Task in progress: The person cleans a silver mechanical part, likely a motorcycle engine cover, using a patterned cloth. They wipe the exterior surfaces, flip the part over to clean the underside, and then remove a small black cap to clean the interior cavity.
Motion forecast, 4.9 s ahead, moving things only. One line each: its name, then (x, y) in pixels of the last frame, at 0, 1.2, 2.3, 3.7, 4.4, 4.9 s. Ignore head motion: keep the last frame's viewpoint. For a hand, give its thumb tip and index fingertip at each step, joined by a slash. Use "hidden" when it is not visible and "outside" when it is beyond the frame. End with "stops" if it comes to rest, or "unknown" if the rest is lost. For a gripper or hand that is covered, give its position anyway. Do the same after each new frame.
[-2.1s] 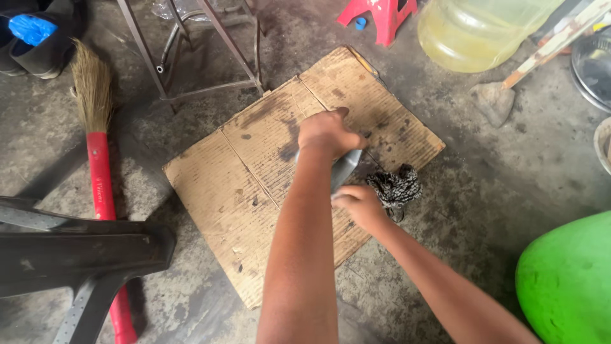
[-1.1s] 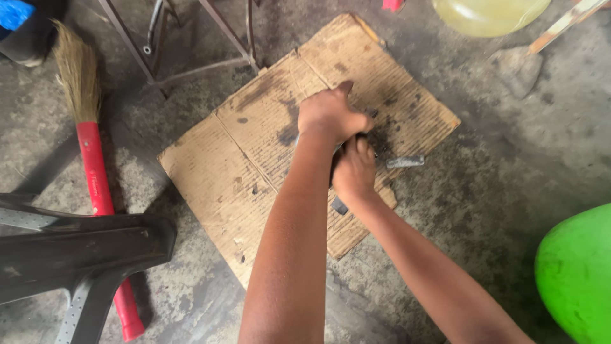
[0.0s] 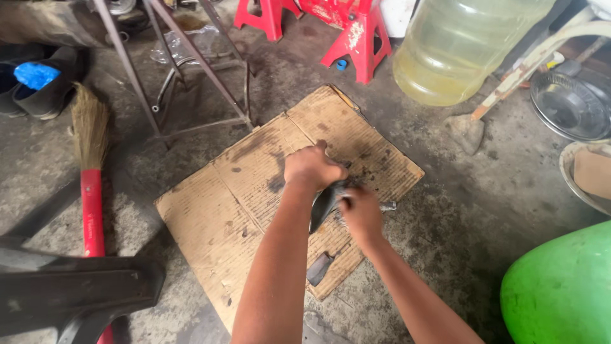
silver metal engine cover: (324, 203) (291, 237) (266, 242) (298, 237) (290, 241) (299, 224)
black and white patterned cloth: (344, 197) (362, 240) (361, 256) (361, 256) (305, 209) (305, 225)
small dark sandpaper piece: (319, 269) (319, 269) (308, 253) (302, 264) (311, 264) hidden
left hand: (340, 173)/(322, 153) (279, 225)/(255, 187) (235, 258)/(209, 233) (296, 197)/(269, 183) (299, 194)/(271, 179) (310, 193)/(273, 173)
right hand: (343, 202)/(344, 202) (364, 232)/(363, 216) (318, 273)/(326, 271) (315, 260)/(310, 257) (305, 217)/(308, 209) (308, 219)/(309, 211)

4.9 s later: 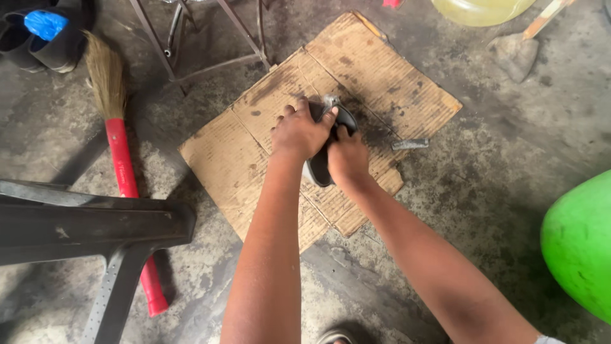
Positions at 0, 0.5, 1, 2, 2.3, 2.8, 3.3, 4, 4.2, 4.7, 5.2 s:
silver metal engine cover: (325, 148) (329, 145) (329, 135) (331, 156) (332, 154) (331, 148) (334, 152) (334, 158) (337, 151) (343, 157) (343, 161)
black and white patterned cloth: (330, 144) (331, 161) (342, 161) (373, 161) stops
small dark sandpaper piece: hidden hidden hidden (346, 193) (346, 193) (344, 196) (350, 171) (345, 153) (328, 174) (338, 182) (349, 162)
left hand: (336, 113)/(299, 100) (333, 113)/(300, 102) (330, 111)/(297, 105) (336, 117)/(304, 107) (333, 112)/(299, 108) (330, 111)/(300, 110) (338, 123)/(296, 110) (338, 141)/(308, 107) (328, 140)/(315, 112) (328, 143)/(322, 119) (332, 142)/(326, 116)
right hand: (333, 150)/(335, 143) (331, 164)/(336, 157) (329, 139)/(324, 145) (350, 185)/(360, 176) (347, 194)/(353, 189) (342, 206)/(352, 190) (353, 172)/(353, 168) (346, 159)/(345, 156) (337, 186)/(332, 179) (339, 196)/(340, 181) (348, 193)/(341, 180)

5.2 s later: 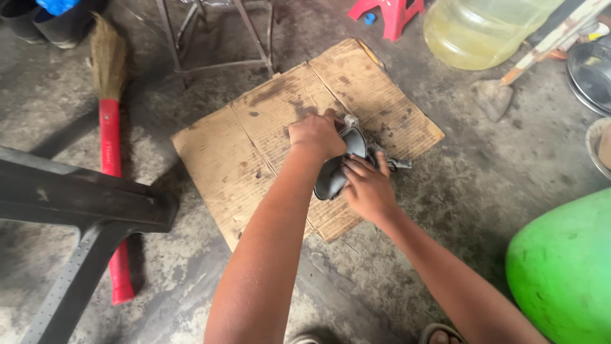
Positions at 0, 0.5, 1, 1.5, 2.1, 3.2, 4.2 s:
silver metal engine cover: (342, 160) (349, 156) (348, 153) (347, 156) (352, 152) (354, 151) (359, 154)
small dark sandpaper piece: (347, 162) (340, 170) (334, 177) (330, 180) (337, 179) hidden (356, 175)
left hand: (334, 140)/(331, 117) (338, 138)/(331, 112) (342, 139)/(332, 113) (341, 137)/(332, 108) (346, 137)/(332, 114) stops
right hand: (342, 192)/(337, 179) (342, 207)/(339, 188) (350, 195)/(340, 186) (352, 195)/(341, 180) (361, 189)/(347, 182) (359, 197)/(344, 181) (370, 199)/(355, 175)

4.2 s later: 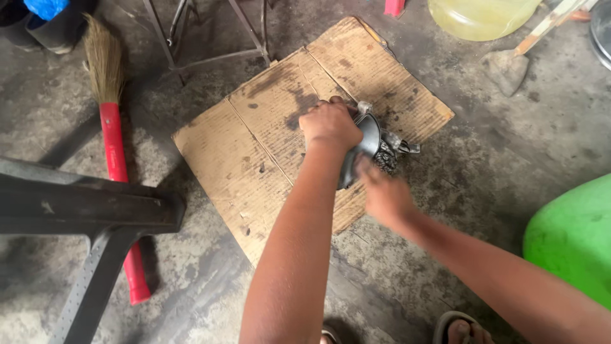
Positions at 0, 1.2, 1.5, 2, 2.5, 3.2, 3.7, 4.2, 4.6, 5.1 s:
small dark sandpaper piece: (360, 164) (348, 175) (368, 165) (365, 142) (365, 147) (358, 149) (350, 150) (355, 148) (356, 158) (347, 174)
right hand: (375, 189)/(359, 165) (353, 196)/(350, 176) (366, 166)/(367, 162) (365, 152)/(370, 151) (376, 146)/(371, 147) (371, 155)/(369, 142) (365, 164)/(358, 154) (362, 161)/(364, 162) (356, 174)/(356, 168) (364, 184)/(352, 164)

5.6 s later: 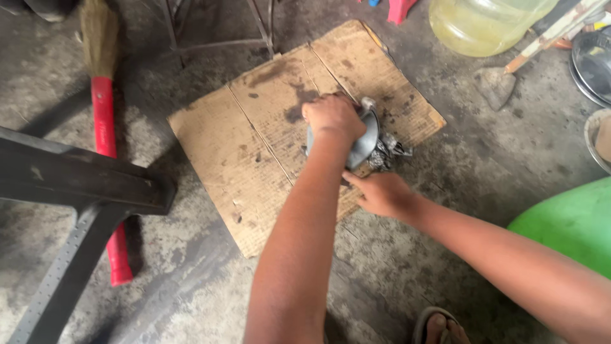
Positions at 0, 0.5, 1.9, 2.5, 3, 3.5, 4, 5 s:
silver metal engine cover: (359, 141) (359, 137) (355, 145) (358, 141) (364, 135) (364, 137) (357, 142) (316, 132)
black and white patterned cloth: (384, 152) (384, 152) (387, 146) (392, 130) (368, 146) (355, 163) (367, 173) (392, 191)
small dark sandpaper piece: (346, 177) hidden (361, 199) stops
left hand: (354, 121)/(339, 106) (359, 121)/(343, 106) (349, 123)/(337, 108) (352, 120)/(342, 106) (352, 122)/(338, 107) (354, 121)/(340, 106) (358, 126)/(340, 109) (295, 129)/(262, 119)
right hand: (370, 187)/(357, 158) (352, 186)/(349, 156) (393, 141)/(392, 136) (395, 131)/(395, 119) (350, 178)/(348, 172) (342, 177)/(339, 166) (355, 156)/(359, 150) (380, 189)/(388, 181)

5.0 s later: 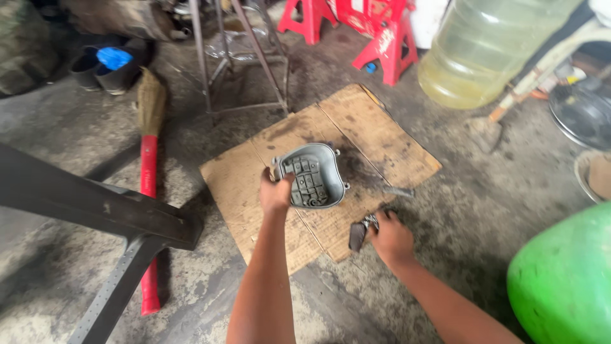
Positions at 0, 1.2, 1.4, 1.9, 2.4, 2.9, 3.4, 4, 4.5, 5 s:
silver metal engine cover: (311, 176) (319, 185) (321, 185) (326, 185) (320, 174) (322, 176) (325, 177) (324, 177) (319, 166) (325, 174)
black and white patterned cloth: (372, 222) (372, 221) (374, 221) (347, 198) (331, 189) (314, 220) (342, 205) (333, 216) (349, 191) (353, 193)
small dark sandpaper piece: (357, 236) (357, 236) (357, 236) (357, 236) (357, 236) (357, 236) (357, 236) (357, 236) (357, 236) (344, 214)
left hand: (293, 174)/(265, 166) (307, 201)/(275, 185) (315, 206)/(273, 190) (305, 151)/(288, 137) (302, 146)/(283, 148) (298, 147)/(280, 153) (301, 152)/(299, 160) (300, 151)/(299, 161) (297, 138)/(297, 149) (301, 141)/(297, 145)
right hand: (372, 226)/(379, 218) (371, 227)/(379, 219) (371, 227)/(379, 217) (347, 212)/(345, 202) (320, 201)/(322, 191) (321, 225)/(313, 218) (351, 206)/(341, 196) (349, 215)/(332, 202) (377, 212)/(357, 197) (358, 227)/(350, 213)

